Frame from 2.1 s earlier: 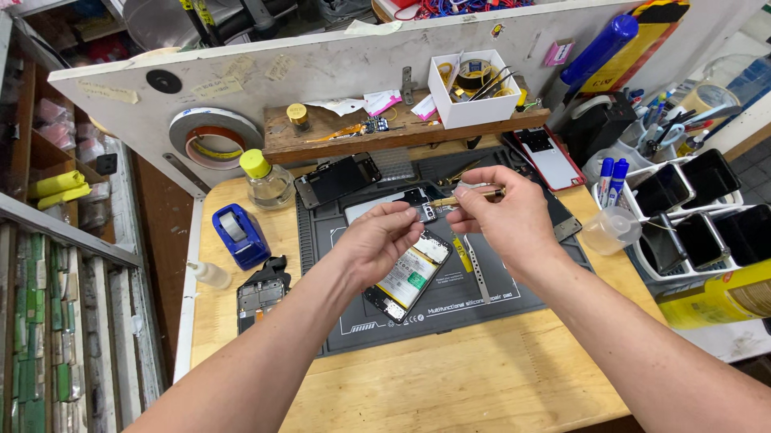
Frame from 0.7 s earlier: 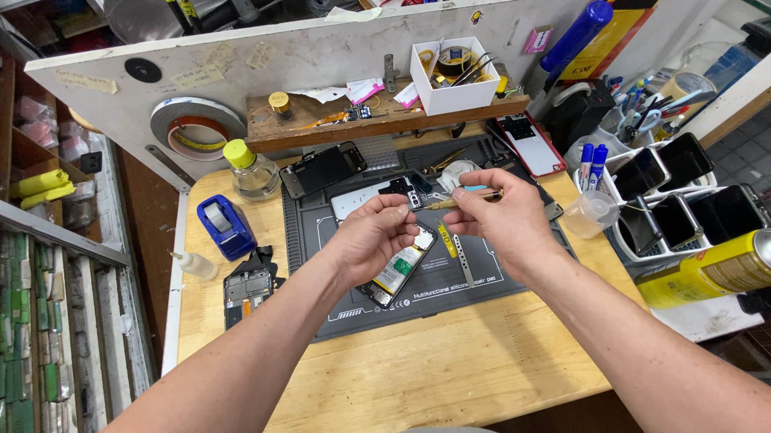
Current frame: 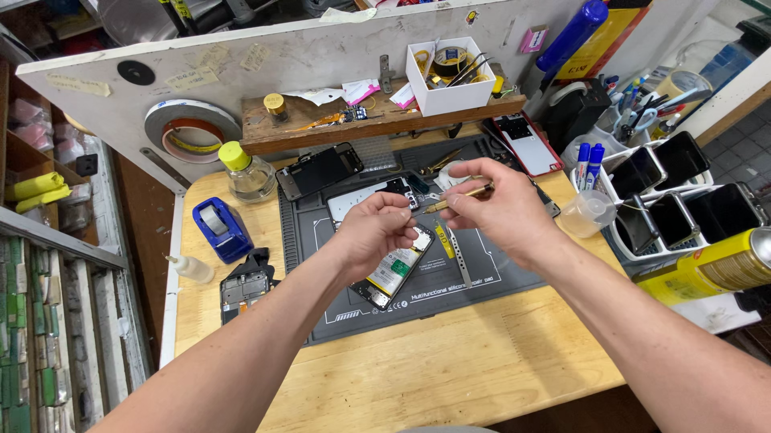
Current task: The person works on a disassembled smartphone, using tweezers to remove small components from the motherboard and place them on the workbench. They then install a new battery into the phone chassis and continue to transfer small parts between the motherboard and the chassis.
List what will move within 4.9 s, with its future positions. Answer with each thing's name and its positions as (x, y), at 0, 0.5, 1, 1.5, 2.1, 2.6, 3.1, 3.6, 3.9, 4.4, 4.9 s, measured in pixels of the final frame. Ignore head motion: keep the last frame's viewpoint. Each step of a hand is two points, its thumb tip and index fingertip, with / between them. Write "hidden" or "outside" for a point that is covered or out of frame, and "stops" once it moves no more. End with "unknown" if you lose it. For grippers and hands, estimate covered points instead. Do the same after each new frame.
gold precision screwdriver: (455, 200) (448, 203) (442, 208) (439, 210) (432, 214) hidden hidden hidden hidden hidden (438, 209)
left hand: (408, 211)/(408, 205) (414, 240)/(434, 211) (414, 242)/(429, 224) (408, 246)/(429, 217) (416, 266)/(419, 240) (405, 265)/(421, 238) (404, 265)/(420, 239) (407, 266)/(419, 241) (404, 267)/(418, 241) (408, 267)/(419, 240) (405, 258)/(400, 239)
right hand: (449, 196)/(447, 173) (449, 212)/(440, 188) (445, 217)/(432, 194) (436, 219)/(433, 199) (435, 222)/(433, 209) (430, 215)/(433, 208) (438, 215)/(443, 210) (433, 219)/(436, 205) (428, 219)/(429, 208) (427, 218)/(428, 202) (429, 221)/(429, 202)

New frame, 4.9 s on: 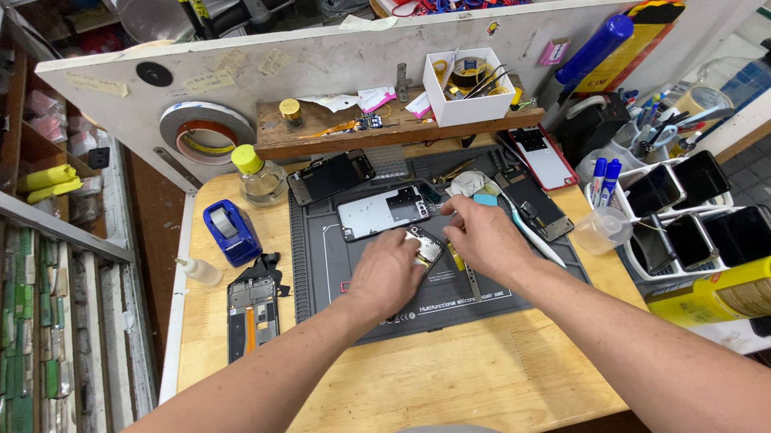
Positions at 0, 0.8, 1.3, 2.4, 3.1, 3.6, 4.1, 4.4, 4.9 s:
gold precision screwdriver: (455, 221) (475, 237) (457, 207) (435, 195) (422, 204) hidden hidden hidden hidden
left hand: (419, 268)/(414, 249) (355, 215)/(356, 215) (389, 212)/(388, 210) (403, 210)/(405, 208) (395, 236)/(409, 216) (373, 217)/(377, 193) (360, 214)/(367, 210) (359, 217)/(362, 209) (376, 214)/(373, 209)
right hand: (446, 233)/(447, 213) (465, 236)/(467, 226) (452, 198)/(454, 188) (432, 200)/(426, 176) (424, 211)/(413, 192) (420, 213)/(410, 193) (420, 214)/(413, 197) (414, 206)/(402, 200) (413, 211)/(419, 204)

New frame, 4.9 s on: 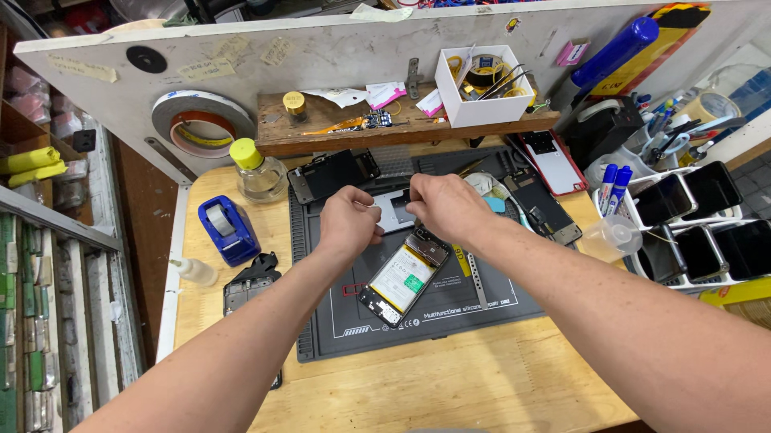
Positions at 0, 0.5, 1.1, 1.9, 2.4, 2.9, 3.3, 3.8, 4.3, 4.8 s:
gold precision screwdriver: hidden (436, 189) (444, 194) (442, 214) (432, 225) hidden hidden hidden hidden hidden
left hand: (375, 211)/(372, 206) (379, 211)/(377, 201) (385, 209)/(384, 198) (403, 250)/(425, 222) (397, 261)/(421, 235) (393, 250)/(395, 220) (376, 225)/(379, 222) (380, 218)/(376, 216) (367, 228)/(372, 218) (397, 247)/(391, 233)
right hand: (413, 209)/(421, 202) (438, 182)/(437, 171) (439, 187)/(438, 173) (437, 224)/(429, 210) (432, 235)/(423, 220) (429, 238)/(429, 223) (438, 241)/(430, 229) (434, 237)/(431, 222) (423, 234)/(429, 224) (424, 235)/(434, 223)

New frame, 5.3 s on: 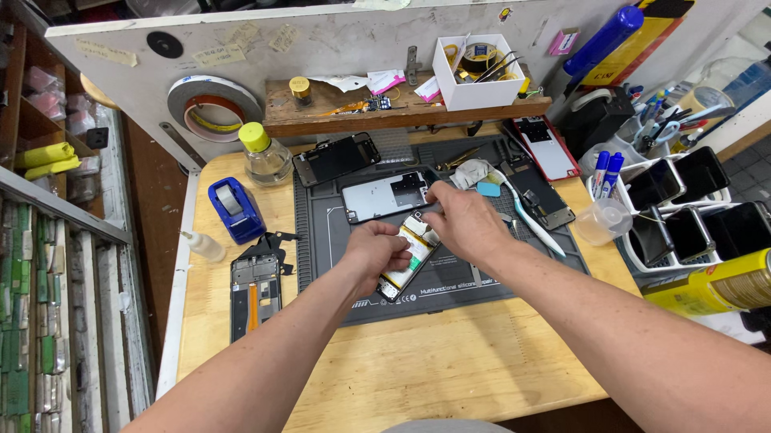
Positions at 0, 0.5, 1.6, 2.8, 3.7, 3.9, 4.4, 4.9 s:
gold precision screwdriver: hidden (452, 199) (455, 211) hidden hidden hidden hidden (476, 214)
left hand: (405, 240)/(399, 233) (401, 218)/(404, 211) (415, 245)/(435, 229) (414, 269)/(421, 238) (415, 269)/(423, 239) (413, 270)/(421, 239) (413, 269)/(421, 239) (368, 193)/(370, 187)
right hand: (428, 219)/(436, 203) (450, 193)/(449, 177) (453, 218)/(448, 201) (440, 222)/(435, 215) (440, 228)/(442, 220) (436, 222)/(436, 214) (433, 220)/(441, 211) (468, 212)/(469, 213)

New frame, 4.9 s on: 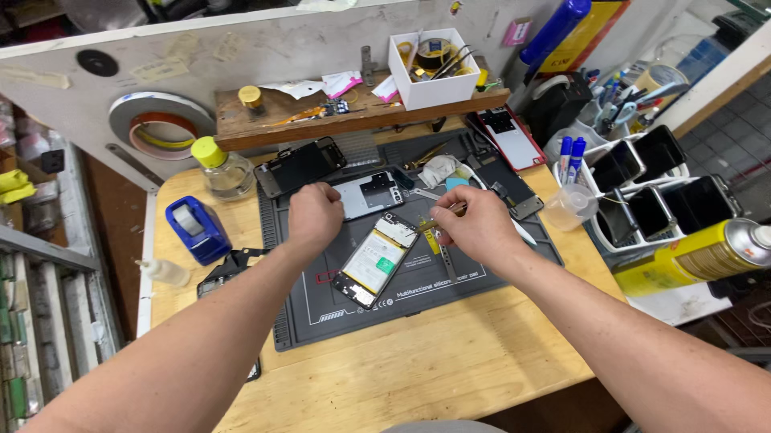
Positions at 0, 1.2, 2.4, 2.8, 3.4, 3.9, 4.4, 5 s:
gold precision screwdriver: (443, 214) (438, 221) (430, 218) (413, 191) (402, 182) hidden hidden hidden
left hand: (336, 202)/(338, 195) (382, 246)/(384, 234) (385, 233)/(384, 228) (381, 216)/(388, 196) (365, 218)/(391, 189) (368, 220)/(384, 195) (399, 274)/(386, 234) (398, 275)/(383, 236)
right hand: (434, 213)/(436, 214) (434, 217)/(436, 208) (427, 220)/(421, 197) (412, 192)/(409, 174) (403, 186)/(397, 172) (393, 189)/(393, 176) (382, 193)/(390, 185) (391, 191)/(396, 183)

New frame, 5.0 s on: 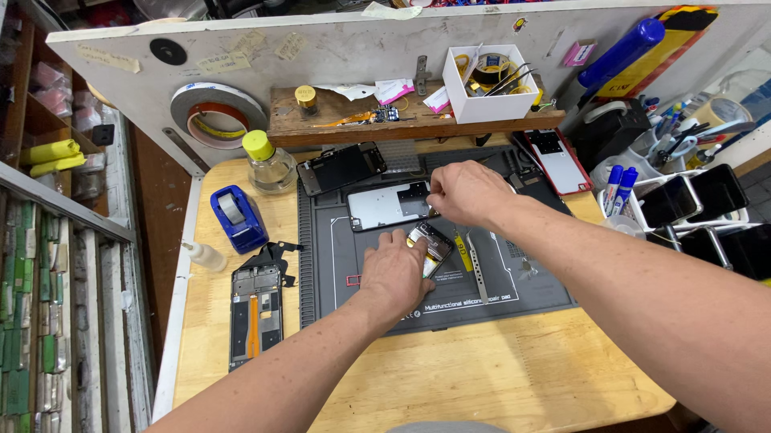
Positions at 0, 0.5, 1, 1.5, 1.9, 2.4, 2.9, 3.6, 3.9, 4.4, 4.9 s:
gold precision screwdriver: hidden hidden hidden (501, 224) (520, 235) (511, 226) (470, 214) (479, 210) (477, 211) (477, 211) (454, 214)
left hand: (432, 290)/(419, 247) (430, 292)/(420, 249) (430, 291)/(420, 247) (423, 267)/(410, 239) (377, 195)/(381, 190) (421, 217)/(415, 212) (413, 222)/(415, 208) (412, 212)/(418, 204) (414, 213)/(419, 203) (418, 214)/(422, 207) (418, 235)/(430, 211)
right hand: (435, 203)/(440, 195) (419, 204)/(429, 192) (422, 201)/(433, 192) (493, 216)/(496, 217) (514, 226)/(515, 230) (508, 215)/(508, 217) (467, 208)/(468, 195) (472, 204)/(475, 192) (470, 205)/(471, 193) (473, 204)/(474, 190) (452, 217)/(447, 194)

